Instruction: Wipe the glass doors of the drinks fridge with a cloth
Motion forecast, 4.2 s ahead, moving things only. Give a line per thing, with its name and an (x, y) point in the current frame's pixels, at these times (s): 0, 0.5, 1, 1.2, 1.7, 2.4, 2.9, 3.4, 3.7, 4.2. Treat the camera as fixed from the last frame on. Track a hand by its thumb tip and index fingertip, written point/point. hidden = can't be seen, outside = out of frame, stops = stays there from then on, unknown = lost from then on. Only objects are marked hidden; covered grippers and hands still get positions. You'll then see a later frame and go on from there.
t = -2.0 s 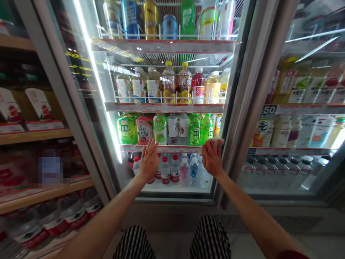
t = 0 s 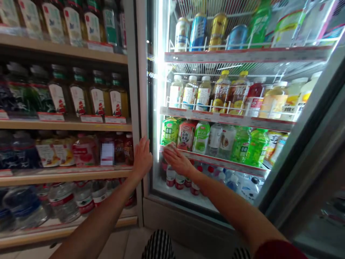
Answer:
small pale wiping cloth: (170, 149) (210, 134) (237, 158) (276, 141) (266, 146) (278, 123) (208, 123) (188, 108) (183, 111) (218, 117)
left hand: (149, 152)/(149, 138) (173, 149)/(174, 135) (195, 150)/(199, 136) (197, 149)/(200, 135) (193, 142)/(192, 128) (177, 136)/(176, 123) (169, 134)/(168, 121) (155, 133)/(152, 119) (173, 126)/(169, 111) (211, 129)/(213, 115)
right hand: (170, 156)/(162, 150) (205, 157)/(199, 146) (235, 166)/(228, 155) (251, 161)/(253, 148) (250, 157)/(255, 144) (243, 135)/(253, 121) (207, 133)/(204, 119) (179, 127)/(173, 115) (174, 129)/(169, 115) (215, 132)/(216, 116)

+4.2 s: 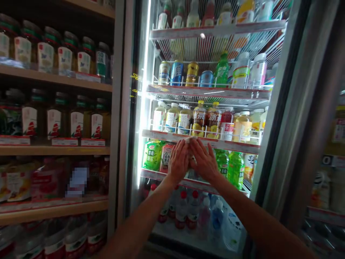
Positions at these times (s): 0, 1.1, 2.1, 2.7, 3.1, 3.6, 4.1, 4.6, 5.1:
small pale wiping cloth: (193, 144) (188, 145) (177, 135) (226, 168) (208, 166) (154, 151) (151, 161) (173, 172) (170, 157)
left hand: (187, 155)/(188, 143) (185, 156)/(187, 144) (186, 151)/(184, 138) (220, 174)/(231, 164) (200, 174)/(209, 166) (168, 167)/(169, 157) (161, 175)/(161, 165) (168, 182)/(171, 173) (167, 164)/(169, 154)
right hand: (192, 158)/(191, 143) (232, 154)/(241, 140) (235, 156)/(243, 142) (252, 162)/(262, 149) (231, 170)/(238, 157) (229, 171)/(235, 158) stops

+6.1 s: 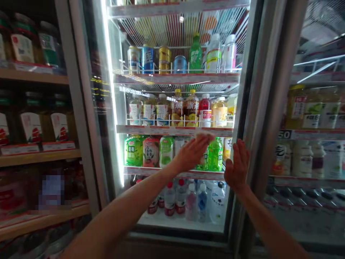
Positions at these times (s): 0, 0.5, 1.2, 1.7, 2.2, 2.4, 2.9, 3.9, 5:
small pale wiping cloth: (204, 140) (227, 183) (195, 162) (169, 160) (139, 154) (154, 165) (123, 153) (157, 142) (179, 111)
left hand: (198, 154)/(206, 144) (219, 188)/(233, 182) (188, 174)/(197, 167) (166, 171)/(171, 162) (147, 168)/(147, 158) (149, 174)/(152, 165) (135, 166)/(131, 156) (155, 154)/(154, 142) (186, 134)/(187, 119)
right hand: (227, 160)/(235, 145) (247, 169)/(256, 154) (220, 170)/(224, 156) (195, 165)/(195, 152) (187, 164)/(184, 152) (187, 165)/(184, 153) (187, 165)/(184, 154) (187, 166)/(185, 154) (221, 145)/(229, 130)

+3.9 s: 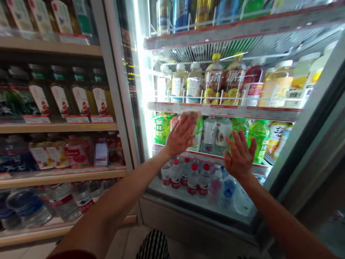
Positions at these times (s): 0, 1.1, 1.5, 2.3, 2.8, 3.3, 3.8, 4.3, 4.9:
small pale wiping cloth: (190, 119) (229, 76) (300, 90) (228, 134) (199, 147) (175, 141) (162, 137) (144, 137) (170, 140)
left hand: (186, 133)/(187, 119) (230, 111)/(242, 86) (285, 126)/(310, 104) (223, 158)/(235, 149) (191, 155)/(199, 147) (176, 152)/(179, 143) (171, 152)/(169, 141) (162, 149)/(154, 139) (173, 152)/(169, 141)
right hand: (225, 150)/(226, 136) (289, 129)/(320, 103) outside (281, 143)/(303, 122) (242, 139)/(249, 122) (242, 141)/(248, 123) stops

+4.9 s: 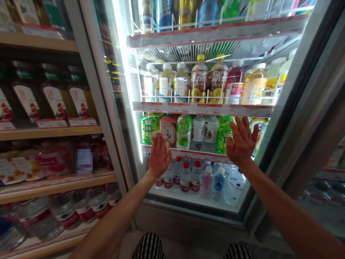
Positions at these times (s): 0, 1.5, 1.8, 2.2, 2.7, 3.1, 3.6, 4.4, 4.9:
small pale wiping cloth: (160, 140) (194, 144) (188, 132) (192, 134) (196, 134) (176, 123) (132, 93) (186, 81) (135, 58)
left hand: (164, 153)/(158, 141) (188, 156)/(194, 145) (189, 148)/(193, 136) (190, 149)/(196, 137) (189, 143)/(197, 132) (175, 137)/(179, 126) (155, 110)/(147, 93) (189, 108)/(194, 87) (164, 81)/(155, 56)
right hand: (227, 138)/(230, 122) (230, 138)/(231, 122) (229, 138)/(231, 122) (229, 138)/(230, 123) (229, 138)/(230, 123) (229, 138)/(230, 123) (228, 138)/(229, 124) (231, 135)/(235, 119) (236, 114)/(246, 93)

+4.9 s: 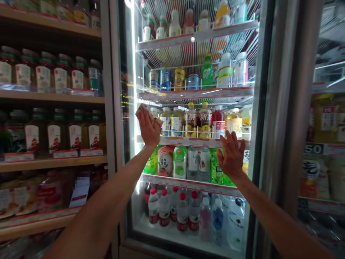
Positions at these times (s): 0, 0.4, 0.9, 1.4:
small pale wiping cloth: (144, 114) (161, 120) (184, 148) (170, 154)
left hand: (163, 126)/(157, 113) (168, 136)/(164, 122) (178, 160)/(183, 149) (169, 169)/(174, 159)

